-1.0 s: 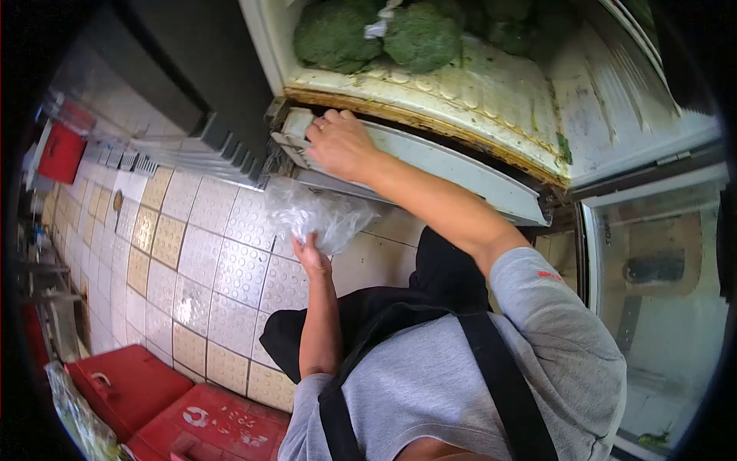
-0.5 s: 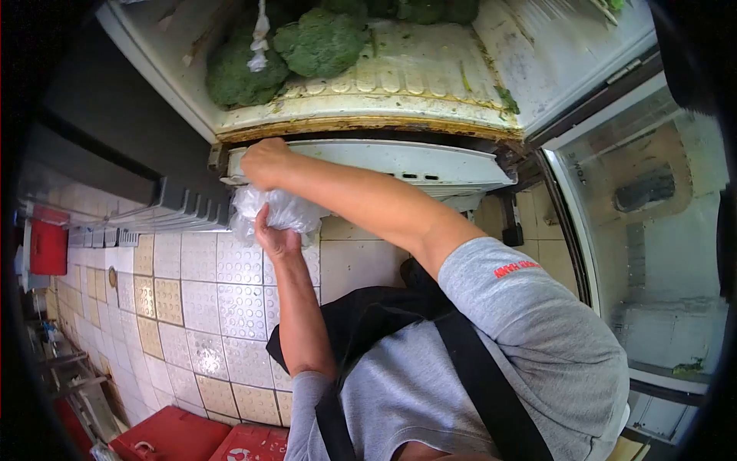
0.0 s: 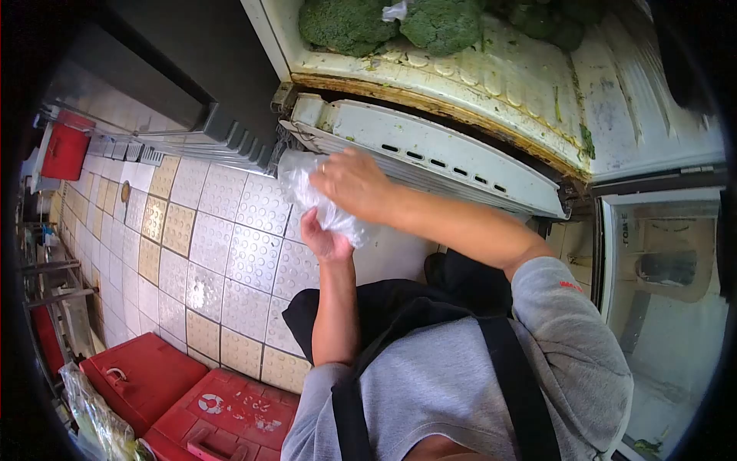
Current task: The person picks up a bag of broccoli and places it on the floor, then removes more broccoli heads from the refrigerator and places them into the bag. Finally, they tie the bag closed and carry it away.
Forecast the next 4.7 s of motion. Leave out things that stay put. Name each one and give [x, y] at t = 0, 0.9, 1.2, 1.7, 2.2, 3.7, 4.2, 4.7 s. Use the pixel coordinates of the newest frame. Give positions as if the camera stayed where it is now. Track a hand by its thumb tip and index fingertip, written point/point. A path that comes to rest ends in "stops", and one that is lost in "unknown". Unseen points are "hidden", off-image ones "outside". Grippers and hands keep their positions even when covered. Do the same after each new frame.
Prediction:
clear plastic bag: [316, 198] [387, 234] [397, 271] [566, 230] [476, 183] [325, 178] [330, 174] [305, 324]
white slotted fridge grille panel: [428, 152] [428, 152] [428, 152] [428, 152] [428, 152] [423, 129] [393, 116] [380, 149]
small green vegetable scrap: [587, 142] [598, 148] [466, 265] [616, 305] [454, 202] hidden hidden hidden
left hand: [312, 211]/[319, 181] [372, 267]/[386, 241] [416, 298]/[417, 267] [620, 294]/[608, 252] [449, 195]/[438, 188] [318, 179]/[318, 181] [321, 176]/[325, 178] [287, 335]/[298, 306]
right hand: [328, 184]/[332, 181] [583, 158]/[582, 149] [458, 274]/[462, 256] [571, 240]/[550, 230] [483, 204]/[491, 177] [328, 138]/[322, 121] [324, 128]/[320, 122] [339, 366]/[321, 345]

